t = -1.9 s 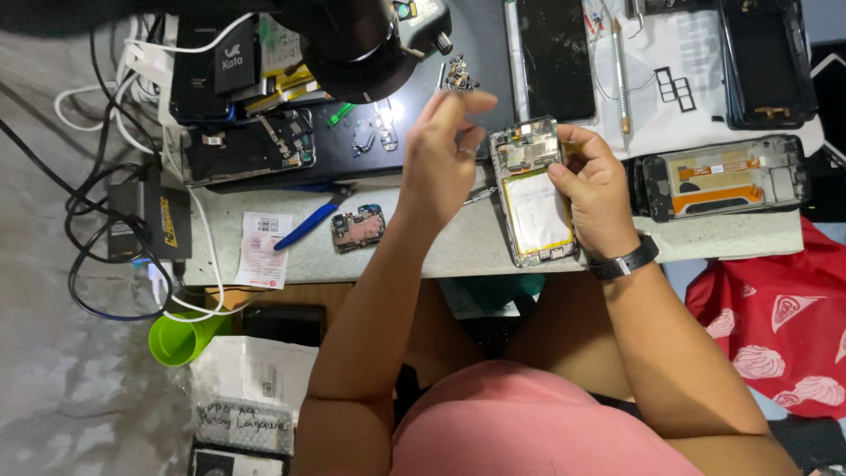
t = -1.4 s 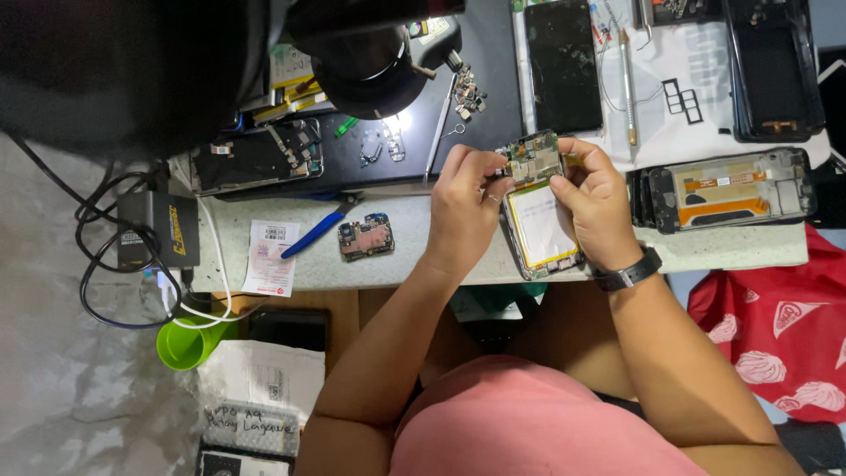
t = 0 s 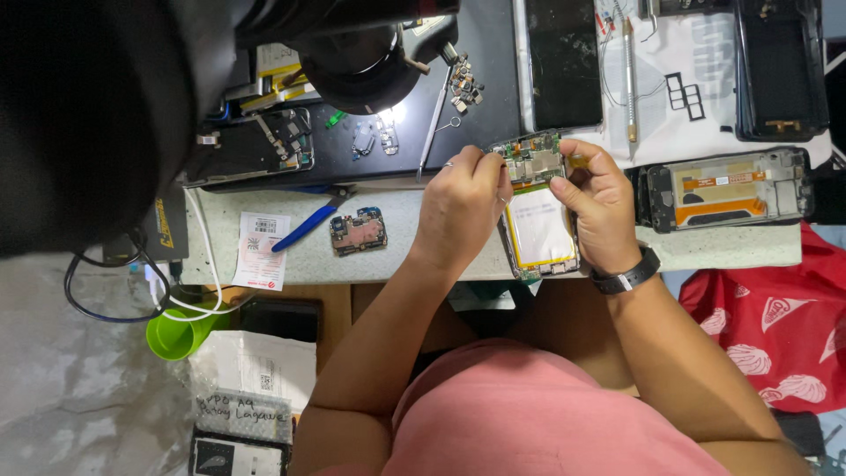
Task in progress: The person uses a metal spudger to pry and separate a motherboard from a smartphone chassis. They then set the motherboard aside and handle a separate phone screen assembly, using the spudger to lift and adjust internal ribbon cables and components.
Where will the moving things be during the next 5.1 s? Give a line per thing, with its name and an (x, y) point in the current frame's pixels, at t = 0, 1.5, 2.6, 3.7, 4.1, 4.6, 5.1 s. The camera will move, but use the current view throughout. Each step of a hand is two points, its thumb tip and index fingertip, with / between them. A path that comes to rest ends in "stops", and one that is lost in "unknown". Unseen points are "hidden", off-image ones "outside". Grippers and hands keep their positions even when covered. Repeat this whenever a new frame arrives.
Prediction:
green phone motherboard: (530, 160) (525, 168) (535, 174) (543, 186) (546, 196) stops
left hand: (504, 174)/(499, 173) (497, 187)/(494, 174) (504, 190)/(519, 172) (498, 182)/(497, 178) (503, 164)/(504, 145) (499, 159)/(509, 152) (534, 164)/(529, 149)
right hand: (552, 184)/(560, 146) (548, 183)/(550, 147) (550, 175)/(555, 162) (553, 187)/(564, 172) stops

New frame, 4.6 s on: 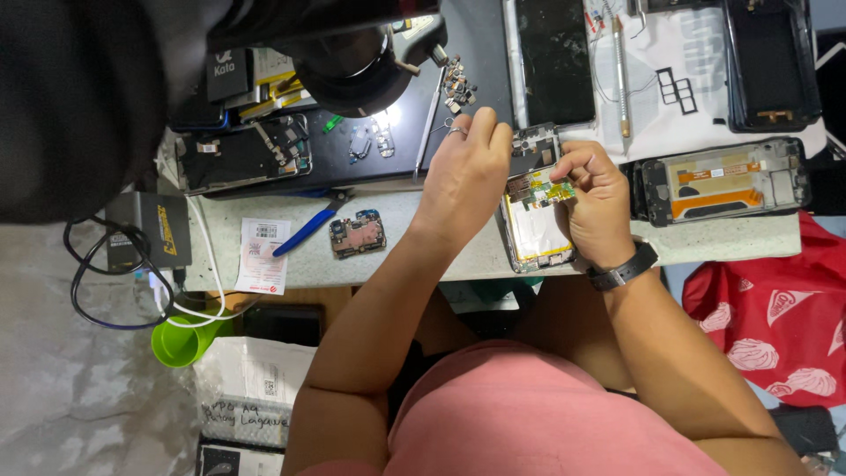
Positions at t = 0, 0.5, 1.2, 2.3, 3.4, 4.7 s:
metal spudger: (428, 122) (428, 122) (428, 122) (428, 122) (423, 131) (482, 221)
left hand: (491, 158)/(500, 151) (524, 162)/(518, 147) (489, 132)/(487, 132) (424, 222)/(428, 216) (431, 178)/(421, 138) (503, 187)/(493, 192)
right hand: (545, 180)/(558, 172) (547, 180)/(559, 173) (551, 181)/(543, 171) (555, 188)/(560, 171) (562, 201)/(547, 177) (553, 190)/(542, 175)

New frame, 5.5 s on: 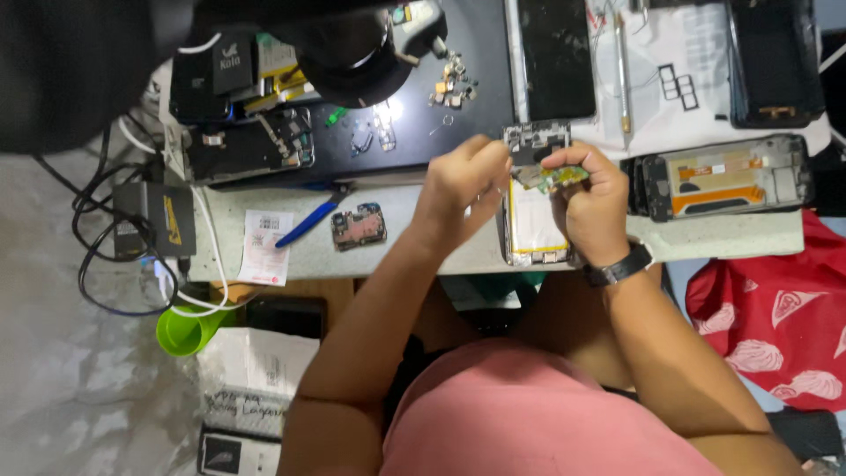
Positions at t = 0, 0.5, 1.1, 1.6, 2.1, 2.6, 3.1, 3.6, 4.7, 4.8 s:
opened smartphone chassis with battery: (538, 196) (540, 192) (536, 193) (534, 193) (536, 194) (529, 197) (540, 186) (536, 178) (529, 194) (529, 193)
green phone motherboard: (550, 177) (553, 179) (549, 178) (547, 177) (550, 178) (540, 176) (558, 166) (545, 142) (534, 143) (534, 143)
metal spudger: (482, 198) (470, 187) (454, 173) (454, 156) (502, 164) (442, 164) (413, 236) (418, 219) (488, 157) (491, 156)
left hand: (504, 174)/(499, 170) (516, 177)/(506, 198) (498, 147)/(483, 151) (491, 136)/(478, 143) (508, 141)/(498, 141) (480, 142)/(475, 152) (448, 218)/(445, 206) (432, 209)/(431, 192) (514, 144)/(508, 140) (512, 146)/(509, 146)
right hand: (564, 186)/(548, 164) (564, 182)/(549, 159) (559, 175)/(547, 154) (556, 175)/(544, 158) (552, 174)/(545, 157) (560, 187)/(539, 159) (571, 182)/(556, 149) (557, 153)/(555, 139) (548, 161)/(554, 134) (546, 164)/(554, 133)

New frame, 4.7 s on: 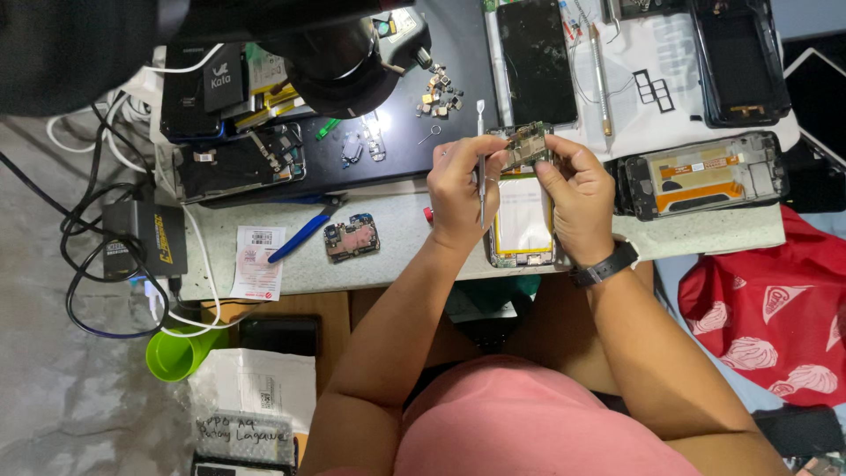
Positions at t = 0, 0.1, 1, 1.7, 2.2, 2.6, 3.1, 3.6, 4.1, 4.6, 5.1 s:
opened smartphone chassis with battery: (522, 198) (522, 197) (538, 190) (525, 212) (527, 198) stops
green phone motherboard: (525, 148) (525, 148) (553, 181) (507, 140) (482, 139) (518, 174) (519, 177) stops
metal spudger: (481, 163) (484, 161) (518, 217) (481, 179) (435, 178) (479, 181) (465, 178) (448, 160) (474, 179) (381, 211) (381, 197)
left hand: (506, 149)/(501, 145) (505, 151)/(502, 151) (534, 203)/(529, 207) (500, 161)/(494, 167) (472, 147)/(455, 148) (499, 185)/(486, 166) (493, 171)/(478, 165) (501, 177)/(506, 178) (510, 173)/(491, 177) (389, 168)/(380, 175) (385, 150)/(379, 162)
right hand: (539, 166)/(543, 140) (537, 168)/(543, 139) (550, 180)/(570, 140) (534, 185)/(547, 146) (539, 174)/(555, 143) (541, 172)/(540, 167) (536, 173)/(537, 180) (532, 178)/(536, 179) (533, 177)/(539, 182) (536, 178)/(542, 185) (537, 178)/(542, 176)

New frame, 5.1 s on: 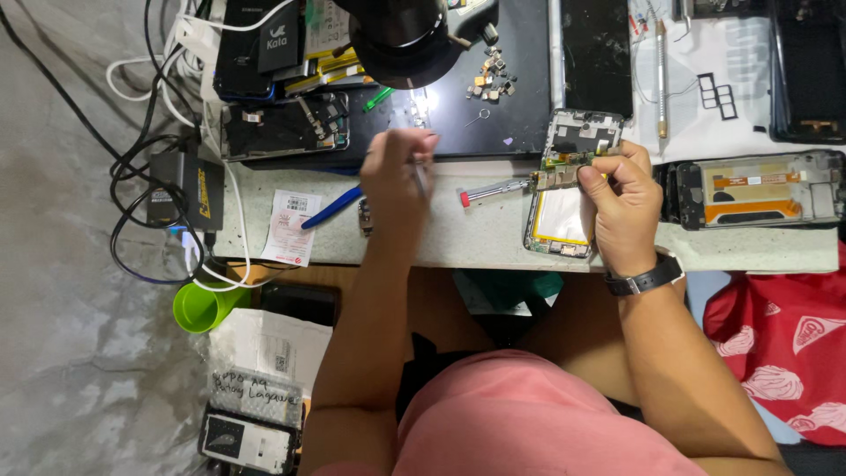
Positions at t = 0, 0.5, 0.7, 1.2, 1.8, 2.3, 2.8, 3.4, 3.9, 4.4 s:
green phone motherboard: (564, 172) (563, 170) (562, 170) (566, 166) (556, 162) (555, 160) (564, 160) (466, 151) (385, 212) (388, 216)
metal spudger: (420, 172) (487, 105) (489, 118) (519, 180) (542, 221) (541, 221) (512, 199) (413, 191) (348, 225) (533, 214)
left hand: (431, 125)/(423, 136) (488, 87)/(492, 77) (487, 107)/(493, 103) (544, 170)/(536, 167) (556, 207)/(552, 208) (558, 209)/(552, 210) (541, 183)/(526, 196) (424, 156)/(417, 165) (364, 201)/(353, 204) (553, 224)/(544, 211)
right hand: (580, 171)/(585, 169) (581, 169)/(584, 173) (579, 167)/(582, 171) (576, 166)/(579, 164) (567, 179)/(573, 164) (565, 187)/(572, 166) (573, 171)/(580, 164) (576, 178)/(608, 133) (563, 178)/(639, 117) (588, 170)/(628, 119)

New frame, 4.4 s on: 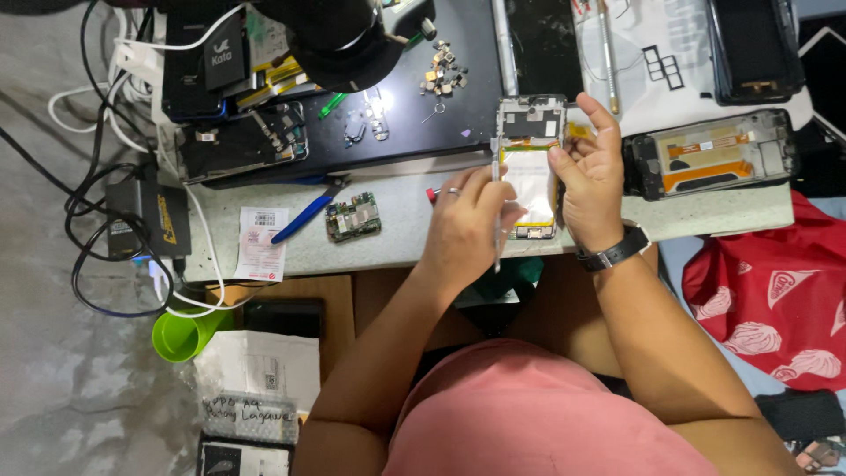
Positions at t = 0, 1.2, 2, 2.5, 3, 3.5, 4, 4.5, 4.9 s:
opened smartphone chassis with battery: (530, 168) (530, 157) (611, 152) (668, 146) (739, 153) (727, 144) stops
metal spudger: (498, 202) (462, 212) (506, 209) (552, 220) (671, 181) (477, 231) (439, 237) (449, 234) (451, 225)
left hand: (519, 210)/(508, 198) (499, 201)/(471, 202) (557, 226)/(524, 198) (594, 219)/(574, 178) (677, 215)/(688, 170) (509, 221)/(493, 219) (472, 217)/(455, 217) (483, 217)/(468, 217) (478, 210)/(470, 204)
right hand: (549, 152)/(583, 97) (555, 150)/(598, 103) (596, 170)/(584, 142) (654, 203)/(680, 177) (742, 215)/(754, 202) (682, 177)/(661, 198) (463, 128)/(459, 111) (461, 124)/(467, 120) (667, 39)/(659, 45)

